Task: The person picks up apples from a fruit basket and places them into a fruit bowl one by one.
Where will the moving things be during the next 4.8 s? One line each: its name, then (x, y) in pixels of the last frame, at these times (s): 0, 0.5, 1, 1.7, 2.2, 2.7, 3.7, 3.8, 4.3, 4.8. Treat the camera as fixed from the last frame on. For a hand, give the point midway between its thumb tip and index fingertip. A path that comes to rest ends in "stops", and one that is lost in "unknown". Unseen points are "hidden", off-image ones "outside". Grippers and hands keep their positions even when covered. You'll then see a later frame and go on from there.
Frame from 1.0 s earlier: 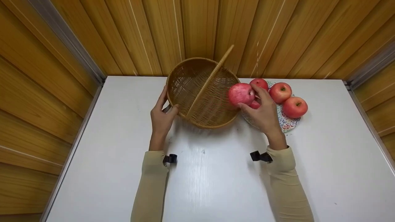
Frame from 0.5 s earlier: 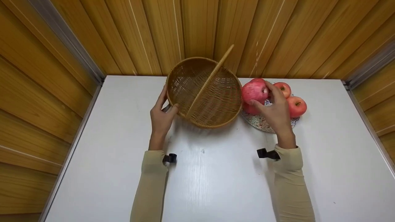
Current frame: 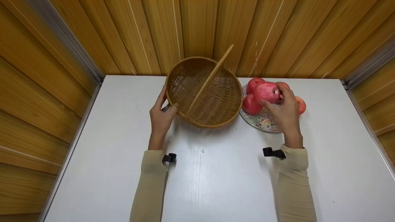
pinkish-red apple: (267, 93) (276, 97) (279, 101) (277, 105) (274, 107) (271, 110) stops
right hand: (272, 94) (284, 96) (286, 100) (283, 104) (279, 106) (274, 108) (277, 105) (277, 104) (277, 102) (273, 101)

